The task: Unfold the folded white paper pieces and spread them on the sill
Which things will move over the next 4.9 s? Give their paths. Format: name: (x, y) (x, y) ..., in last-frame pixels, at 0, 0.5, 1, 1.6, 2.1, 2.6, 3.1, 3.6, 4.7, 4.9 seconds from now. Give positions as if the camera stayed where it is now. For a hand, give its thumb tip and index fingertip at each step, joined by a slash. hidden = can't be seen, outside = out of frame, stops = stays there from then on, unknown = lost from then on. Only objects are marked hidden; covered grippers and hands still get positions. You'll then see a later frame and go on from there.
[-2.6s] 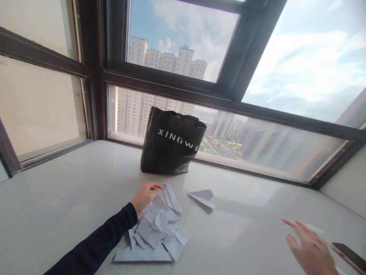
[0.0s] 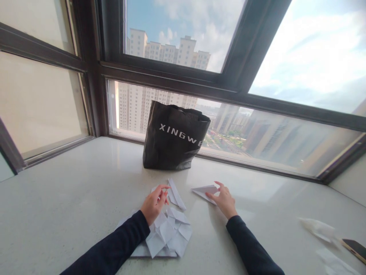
long folded white paper boat: (176, 195) (176, 195) (178, 186) (181, 198) (182, 199) (192, 194) (175, 213) (182, 211) (174, 202) (174, 202)
long folded white paper boat: hidden hidden hidden hidden (161, 223) (164, 201) (168, 216) (179, 211) (173, 200) (173, 200)
long folded white paper boat: (143, 251) (143, 251) (143, 251) (143, 251) (143, 251) (143, 251) (143, 251) (143, 251) (143, 251) (162, 243)
square white paper fortune teller: hidden hidden hidden (159, 195) (152, 189) stops
left hand: (167, 193)/(171, 190) (165, 192)/(169, 188) (159, 187)/(163, 186) (157, 228)/(174, 201) (149, 228)/(155, 212) (159, 208)/(161, 207) (168, 212)/(166, 220) (167, 215)/(169, 219) (155, 206)/(146, 200) (159, 251)/(153, 223)
right hand: (208, 192)/(214, 183) (186, 191)/(190, 191) (186, 192)/(186, 194) (195, 203)/(192, 199) (196, 203)/(193, 199) (204, 203)/(202, 198) (183, 217)/(178, 215) (186, 213)/(190, 199) (187, 209)/(184, 211) (189, 208)/(185, 211)

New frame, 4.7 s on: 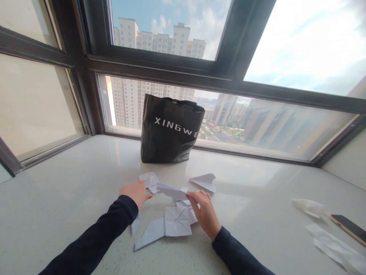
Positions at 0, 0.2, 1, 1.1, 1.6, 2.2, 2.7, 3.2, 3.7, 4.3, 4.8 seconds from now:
long folded white paper boat: (173, 192) (173, 193) (168, 199) (167, 200) (193, 179) (176, 189) (170, 202) (170, 209) (188, 213) (206, 198) (206, 197)
long folded white paper boat: (172, 191) (172, 191) (167, 197) (166, 198) (192, 177) (175, 189) (170, 201) (170, 209) (188, 213) (206, 199) (205, 198)
long folded white paper boat: (151, 235) (159, 227) (150, 250) (154, 254) (160, 168) (177, 185) (171, 199) (171, 207) (189, 211) (205, 195) (205, 194)
square white paper fortune teller: (178, 222) (178, 222) (187, 232) (200, 248) (179, 252) stops
left hand: (155, 197)/(146, 193) (160, 238)/(154, 214) (165, 257)/(155, 245) (173, 256)/(157, 248) (162, 173)/(157, 170) (158, 191)/(160, 171) (170, 212)/(165, 200) (171, 216)/(162, 206) (182, 223)/(173, 214) (190, 241)/(186, 206) (190, 238)/(187, 211)
right hand: (186, 198)/(183, 201) (188, 197)/(185, 200) (182, 204)/(180, 209) (181, 206)/(179, 211) (200, 193)/(195, 194) (189, 197)/(186, 203) (184, 209)/(174, 205) (179, 209)/(172, 205) (194, 209)/(195, 211) (220, 196)/(219, 200) (219, 197)/(219, 197)

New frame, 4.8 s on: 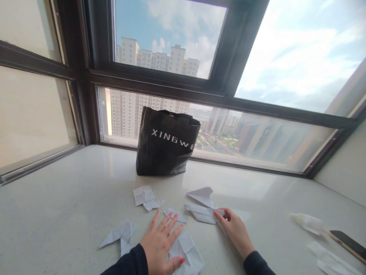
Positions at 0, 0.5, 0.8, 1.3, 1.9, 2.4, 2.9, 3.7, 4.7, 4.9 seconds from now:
square white paper fortune teller: (144, 196) (144, 196) (144, 196) (144, 196) (144, 196) (146, 194) (142, 200) (151, 215) (152, 212) (152, 219)
white origami butterfly: (175, 215) (175, 215) (175, 215) (175, 215) (175, 215) (165, 237) (163, 234) (167, 229) (163, 230) (164, 231)
left hand: (187, 264)/(184, 230) (186, 262)/(183, 230) (179, 253)/(183, 229) (175, 244)/(182, 231) (175, 243)/(180, 234) (144, 204)/(150, 188) (142, 204)/(150, 201) (151, 212)/(146, 204) (145, 214)/(153, 210) (146, 214)/(155, 213)
right hand: (216, 212)/(217, 213) (221, 207)/(227, 206) (209, 215)/(207, 209) (175, 236)/(171, 218) (184, 233)/(174, 215) (177, 244)/(172, 221) (179, 233)/(176, 217) (184, 231)/(179, 215) (179, 235)/(173, 231) outside/(174, 263)

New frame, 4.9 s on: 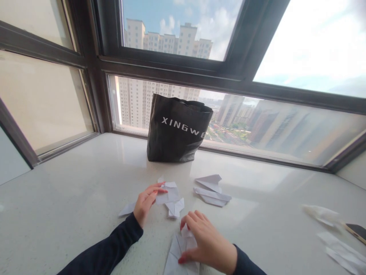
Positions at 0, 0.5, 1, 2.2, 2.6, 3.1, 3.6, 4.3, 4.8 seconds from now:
square white paper fortune teller: (168, 192) (174, 216) (175, 209) (176, 207) (178, 209) (177, 208) (180, 213) (198, 198) (198, 222)
square white paper fortune teller: (181, 256) (193, 204) (189, 202) (180, 210) (181, 211) (180, 210) (183, 215) (199, 200) (199, 224)
left hand: (158, 193)/(166, 193) (173, 204)/(175, 194) (178, 209)/(177, 196) (178, 210)/(179, 197) (179, 219)/(180, 199) (177, 210)/(178, 197) (180, 214)/(181, 203) (175, 217)/(184, 210) (172, 215)/(183, 209)
right hand: (180, 257)/(183, 234) (200, 204)/(202, 206) (196, 218)/(190, 218) (190, 209)/(191, 196) (186, 211)/(188, 194) (184, 214)/(190, 191) (186, 211)/(184, 197) (207, 199)/(206, 204) (203, 208)/(203, 212)

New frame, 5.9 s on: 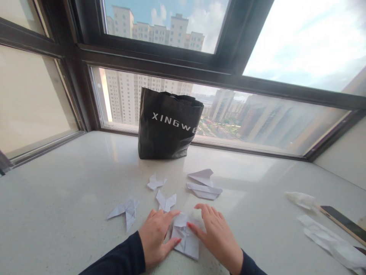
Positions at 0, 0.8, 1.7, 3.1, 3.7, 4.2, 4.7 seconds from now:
square white paper fortune teller: (185, 235) (212, 208) stops
square white paper fortune teller: (186, 237) (212, 209) stops
square white paper fortune teller: (187, 243) (212, 214) stops
white origami butterfly: (126, 211) (126, 211) (131, 254) (176, 207) (176, 214) (174, 210) (171, 213)
white origami butterfly: (166, 202) (166, 202) (166, 202) (167, 199) (174, 216) (171, 211) (168, 213)
left hand: (177, 241)/(180, 215) (172, 230)/(180, 215) (134, 265)/(138, 233) (166, 200)/(165, 199) (171, 212)/(181, 201) (161, 185)/(160, 181) (156, 188)/(150, 174)
right hand: (191, 224)/(193, 213) (218, 206)/(212, 196) (168, 227)/(167, 227) (182, 212)/(177, 210) (183, 211)/(186, 197) (175, 212)/(175, 214) (175, 214)/(173, 218)

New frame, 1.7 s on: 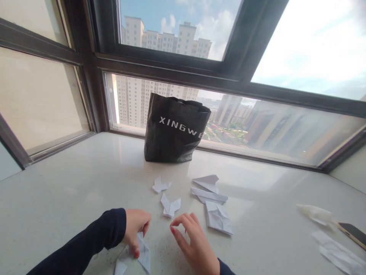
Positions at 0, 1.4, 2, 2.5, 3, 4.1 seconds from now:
white origami butterfly: (136, 254) (181, 211) (181, 218) (179, 214) (176, 217) (179, 214)
white origami butterfly: (170, 206) (172, 203) (178, 220) (175, 215) (172, 217) (175, 214)
small white origami butterfly: (161, 186) (161, 186) (161, 186) (163, 185) (160, 185) (171, 211)
left hand: (137, 267)/(142, 235) (171, 203)/(170, 202) (176, 216)/(186, 206) (165, 188)/(165, 184) (160, 191)/(155, 176) (173, 223)/(175, 210)
right hand: (172, 232)/(171, 231) (186, 217)/(181, 215) (187, 217)/(191, 202) (180, 217)/(179, 218) (179, 218)/(177, 222) (181, 217)/(180, 220)

